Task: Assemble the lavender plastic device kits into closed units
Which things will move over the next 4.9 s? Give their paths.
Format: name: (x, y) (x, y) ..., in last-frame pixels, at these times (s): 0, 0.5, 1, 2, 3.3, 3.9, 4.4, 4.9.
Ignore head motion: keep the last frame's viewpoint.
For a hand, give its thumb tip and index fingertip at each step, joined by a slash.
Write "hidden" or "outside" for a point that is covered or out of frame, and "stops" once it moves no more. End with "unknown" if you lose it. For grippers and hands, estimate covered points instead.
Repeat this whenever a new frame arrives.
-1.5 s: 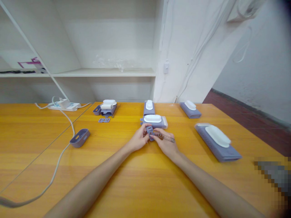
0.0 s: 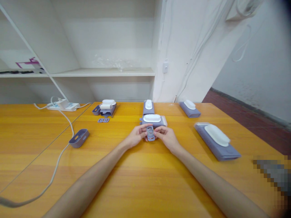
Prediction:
lavender slotted plate: (151, 133) (151, 132) (151, 130) (153, 130) (166, 126) (185, 122) (187, 126) (181, 129)
metal coil spring: (151, 131) (152, 130) (164, 122) (156, 132) hidden (176, 125) (175, 127) (168, 129)
lavender oval end cap: (79, 138) (79, 138) (79, 138) (79, 138) (79, 138) (118, 137) (152, 135) (151, 137)
left hand: (152, 133)/(153, 125) (151, 133)/(152, 124) (150, 133)/(150, 123) (151, 131)/(149, 125) (121, 125)/(119, 120) (148, 141)/(151, 135) (149, 141)/(150, 130) (150, 142)/(151, 131)
right hand: (153, 132)/(154, 132) (154, 131)/(154, 131) (151, 134)/(151, 129) (152, 134)/(153, 126) (159, 129)/(157, 126) (163, 125)/(159, 128) (162, 126)/(165, 122) (156, 131)/(159, 130)

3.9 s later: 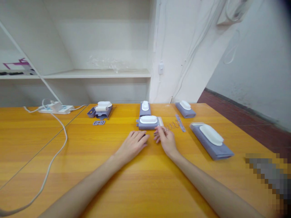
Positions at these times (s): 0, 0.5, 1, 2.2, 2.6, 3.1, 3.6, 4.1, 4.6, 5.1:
lavender slotted plate: (181, 124) (182, 127) (177, 131) (154, 127) (149, 108) (158, 122) (140, 133) (136, 118) (137, 124) (136, 123)
metal coil spring: (171, 126) (171, 128) (164, 131) (152, 133) (146, 120) (145, 127) (129, 129) (126, 122) stops
lavender oval end cap: (113, 140) (148, 138) (147, 140) (148, 141) (142, 135) (131, 132) (116, 128) (114, 127) stops
lavender device body with white brush: (149, 122) (149, 122) (149, 122) (149, 122) (149, 122) (149, 122) (149, 122) (149, 123) (153, 126) (152, 128)
left hand: (144, 144)/(148, 137) (145, 143)/(146, 132) (146, 145)/(147, 133) (146, 146)/(146, 133) (140, 135)/(134, 126) (129, 125)/(128, 122) (113, 119)/(115, 119) (111, 119)/(111, 119) (114, 119)/(110, 119) (110, 117)/(109, 119)
right hand: (159, 127)/(155, 130) (158, 128)/(161, 123) (152, 133)/(155, 132) (146, 138)/(148, 136) (150, 135)/(150, 128) (151, 139)/(148, 137) (159, 129)/(161, 118) (157, 131)/(160, 120) (159, 135)/(159, 122) (156, 135)/(159, 120)

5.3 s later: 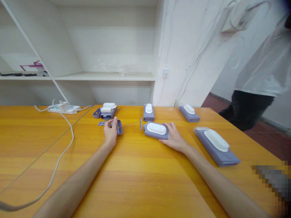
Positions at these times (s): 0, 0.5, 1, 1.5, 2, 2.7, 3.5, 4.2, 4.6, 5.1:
lavender slotted plate: (141, 124) (143, 127) (141, 130) (142, 133) hidden hidden hidden hidden hidden hidden
lavender oval end cap: (120, 128) (121, 127) (122, 128) (120, 128) (124, 130) (135, 135) stops
lavender device body with white brush: (157, 131) (158, 130) (156, 133) (155, 132) (155, 132) (151, 136) (153, 133) (150, 135) stops
left hand: (116, 118)/(115, 120) (116, 119)/(116, 120) (118, 120)/(119, 121) (117, 119)/(116, 121) (124, 121)/(122, 122) (136, 124)/(136, 125) (136, 125)/(137, 121) (135, 125)/(136, 124) (133, 125)/(135, 124) (137, 128)/(136, 125)
right hand: (161, 138)/(162, 124) (164, 137)/(165, 123) (162, 139)/(162, 125) (161, 139)/(162, 125) (161, 139)/(162, 125) (157, 143)/(156, 127) (158, 141)/(158, 125) (156, 144)/(154, 126) stops

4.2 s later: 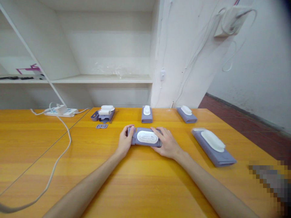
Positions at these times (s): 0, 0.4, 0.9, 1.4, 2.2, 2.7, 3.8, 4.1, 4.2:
left hand: (133, 128)/(134, 126) (131, 127)/(133, 127) (135, 130)/(134, 127) (133, 130)/(134, 128) (133, 131)/(133, 130) (134, 131)/(135, 131) (148, 149)/(143, 132) (147, 146)/(145, 136) (147, 143)/(145, 138)
right hand: (154, 146)/(152, 128) (154, 146)/(151, 128) (154, 147)/(151, 129) (151, 149)/(150, 130) (152, 148)/(151, 129) (151, 151)/(150, 131) (162, 130)/(159, 129) (169, 131)/(161, 125) (169, 131)/(161, 126)

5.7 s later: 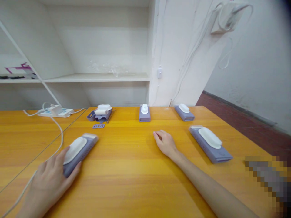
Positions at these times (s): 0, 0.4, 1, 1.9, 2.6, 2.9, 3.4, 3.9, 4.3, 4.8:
lavender device body with white brush: (76, 154) (69, 156) (68, 158) (66, 161) stops
small white roller with clear cover: (101, 112) (101, 112) (101, 112) (101, 112) (101, 112) (101, 112) (101, 111) (102, 111) (124, 115) (131, 120)
left hand: (80, 163)/(71, 146) (72, 165)/(59, 149) unknown

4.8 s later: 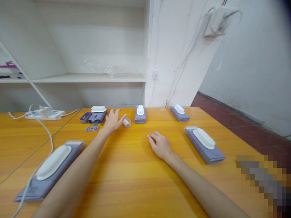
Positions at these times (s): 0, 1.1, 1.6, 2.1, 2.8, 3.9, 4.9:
white oval brush head: (99, 109) (98, 110) (107, 115) (118, 124) stops
lavender housing shell with slots: (97, 117) (97, 117) (97, 117) (97, 117) (99, 117) (139, 128) (138, 140)
left hand: (125, 116)/(121, 110) (105, 113)/(99, 110) (112, 117)/(112, 116) (122, 127)/(123, 120) (102, 118)/(94, 116) (134, 135)/(132, 127) (136, 151)/(136, 136)
right hand: (150, 136)/(149, 140) (150, 136)/(149, 140) (150, 137)/(149, 140) (150, 137)/(149, 140) (150, 137)/(149, 140) (152, 134)/(155, 124) (147, 139)/(146, 130)

